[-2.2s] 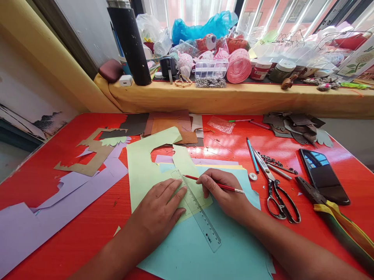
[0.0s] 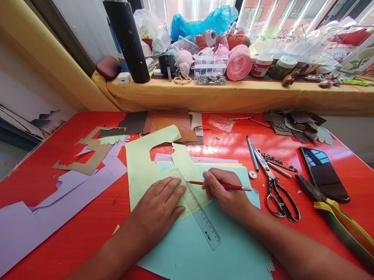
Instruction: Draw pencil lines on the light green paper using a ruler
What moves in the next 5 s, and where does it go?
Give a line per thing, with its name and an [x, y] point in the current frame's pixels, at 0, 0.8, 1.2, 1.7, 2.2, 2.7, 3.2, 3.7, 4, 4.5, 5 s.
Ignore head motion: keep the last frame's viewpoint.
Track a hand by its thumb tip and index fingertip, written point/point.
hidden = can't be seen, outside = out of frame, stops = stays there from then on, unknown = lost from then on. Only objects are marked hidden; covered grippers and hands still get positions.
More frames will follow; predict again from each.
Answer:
clear plastic ruler: [195, 206] [194, 206] [195, 206] [186, 216] [181, 216] [181, 215] [184, 214] stops
red pencil: [219, 186] [213, 184] stops
left hand: [181, 203]/[186, 187] [181, 203]/[186, 187] [181, 202]/[187, 186] [178, 201]/[180, 193] [178, 201]/[181, 189] stops
right hand: [201, 171]/[204, 192] [196, 175]/[202, 190] [196, 179]/[200, 191] [199, 176]/[200, 188] stops

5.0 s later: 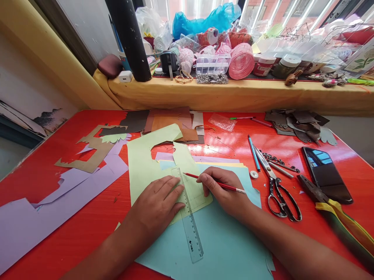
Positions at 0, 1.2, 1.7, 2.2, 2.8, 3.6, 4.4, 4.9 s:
left hand: [182, 201]/[184, 187] [183, 200]/[184, 187] [182, 201]/[184, 187] [182, 200]/[184, 187] [182, 200]/[184, 187] [182, 200]/[184, 187] [174, 194]/[175, 188] [175, 195]/[176, 189]

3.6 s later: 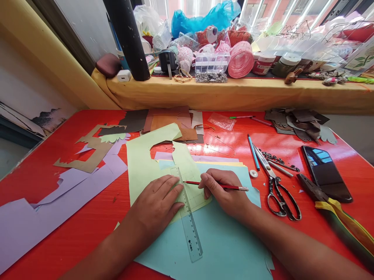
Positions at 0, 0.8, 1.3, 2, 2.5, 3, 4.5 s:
clear plastic ruler: [185, 211] [179, 212] [179, 212] [179, 214] [186, 215] [190, 211] [192, 207]
left hand: [181, 200]/[184, 187] [174, 194]/[174, 188] [174, 194]/[175, 188] [175, 197]/[176, 189] [179, 200]/[180, 189] [182, 203]/[183, 188] [184, 201]/[184, 187]

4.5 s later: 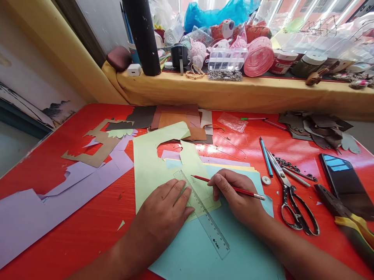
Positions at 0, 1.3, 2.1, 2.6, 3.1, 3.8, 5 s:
red pencil: [227, 187] [227, 187] [227, 187] [227, 187] [227, 187] [227, 188] [217, 189]
right hand: [212, 174]/[210, 190] [211, 175]/[209, 189] [212, 175]/[209, 190] [212, 174]/[209, 190] [212, 174]/[209, 190] [211, 176]/[209, 192] [204, 186]/[199, 191]

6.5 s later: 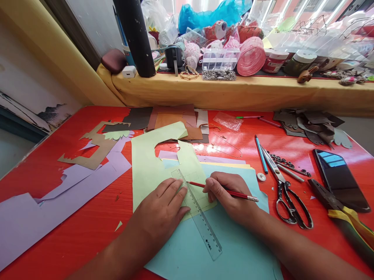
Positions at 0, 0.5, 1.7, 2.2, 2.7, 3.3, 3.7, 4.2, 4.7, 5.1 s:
clear plastic ruler: [195, 212] [196, 212] [175, 223] [172, 221] [171, 219] stops
red pencil: [222, 191] [225, 187] [212, 185] stops
left hand: [188, 204]/[188, 189] [187, 204]/[188, 189] [173, 204]/[180, 194] [168, 202]/[178, 193] [167, 201]/[178, 193] [169, 200]/[178, 191] [166, 199]/[178, 191] stops
right hand: [205, 177]/[206, 197] [211, 174]/[207, 192] [203, 182]/[195, 184] [203, 182]/[195, 187] stops

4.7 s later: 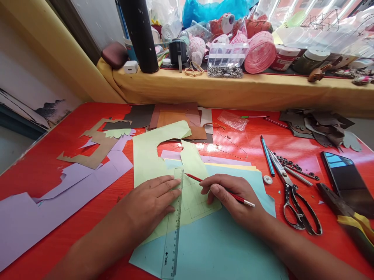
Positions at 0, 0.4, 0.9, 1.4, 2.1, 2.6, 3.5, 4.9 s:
red pencil: [219, 189] [220, 190] [220, 190] [220, 190] [218, 189] [217, 190] [221, 195] [226, 186]
right hand: [208, 184]/[200, 190] [209, 184]/[201, 191] [209, 184]/[201, 192] [208, 185]/[202, 192] [207, 186]/[200, 190] [206, 185]/[199, 190] [209, 187]/[204, 203] [219, 176]/[208, 187]

